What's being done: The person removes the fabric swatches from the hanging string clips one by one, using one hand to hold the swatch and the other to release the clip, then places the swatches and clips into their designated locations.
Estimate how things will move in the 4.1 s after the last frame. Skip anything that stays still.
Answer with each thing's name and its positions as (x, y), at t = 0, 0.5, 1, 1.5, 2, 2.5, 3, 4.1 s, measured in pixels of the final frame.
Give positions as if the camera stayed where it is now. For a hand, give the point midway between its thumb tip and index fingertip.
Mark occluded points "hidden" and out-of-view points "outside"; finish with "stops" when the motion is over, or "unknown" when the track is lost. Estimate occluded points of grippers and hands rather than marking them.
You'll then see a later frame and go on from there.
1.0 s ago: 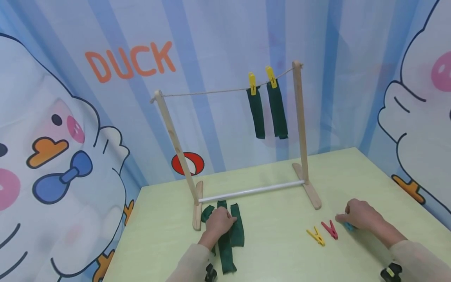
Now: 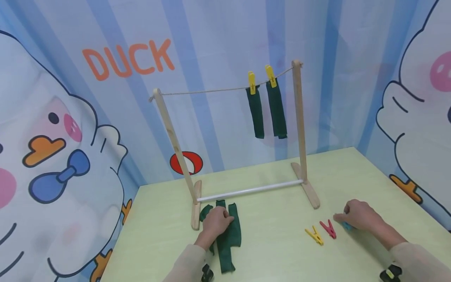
left hand: (230, 213) (229, 210) (230, 204) (239, 189) (245, 165) (245, 143) (247, 130) (254, 121)
right hand: (331, 209) (330, 207) (326, 198) (311, 176) (294, 151) (283, 126) (269, 95) (249, 84)

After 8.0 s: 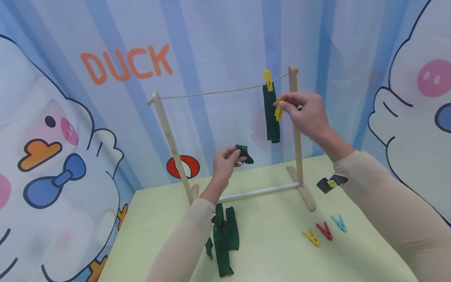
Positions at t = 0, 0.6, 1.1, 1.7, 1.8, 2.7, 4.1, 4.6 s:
dark green fabric strip: (244, 154) (243, 160) (246, 169) (246, 185) (247, 187) (247, 198) (248, 225) (247, 228)
yellow clothespin: (279, 110) (290, 122) (304, 137) (320, 172) (323, 175) hidden (355, 224) (355, 224)
left hand: (239, 148) (238, 154) (242, 163) (241, 177) (242, 178) (242, 189) (239, 217) (237, 219)
right hand: (274, 105) (285, 117) (296, 132) (310, 164) (312, 166) unknown

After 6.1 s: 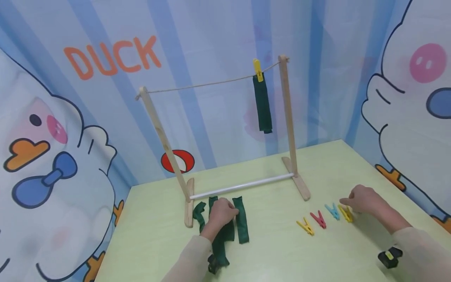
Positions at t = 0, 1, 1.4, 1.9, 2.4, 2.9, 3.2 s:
left hand: (234, 209) (242, 183) (247, 169) (251, 148) (252, 133) (254, 124) (254, 120)
right hand: (336, 201) (313, 165) (301, 145) (289, 125) (275, 99) (267, 79) (260, 72)

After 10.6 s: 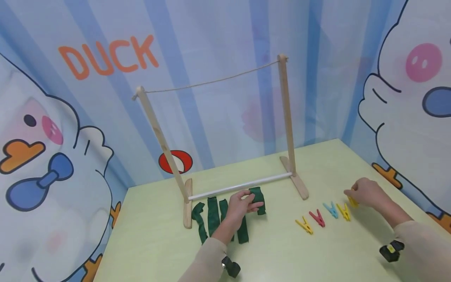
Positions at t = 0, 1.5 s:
dark green fabric strip: (258, 200) (252, 218)
yellow clothespin: (353, 199) (353, 211)
left hand: (252, 188) (243, 217)
right hand: (339, 193) (340, 202)

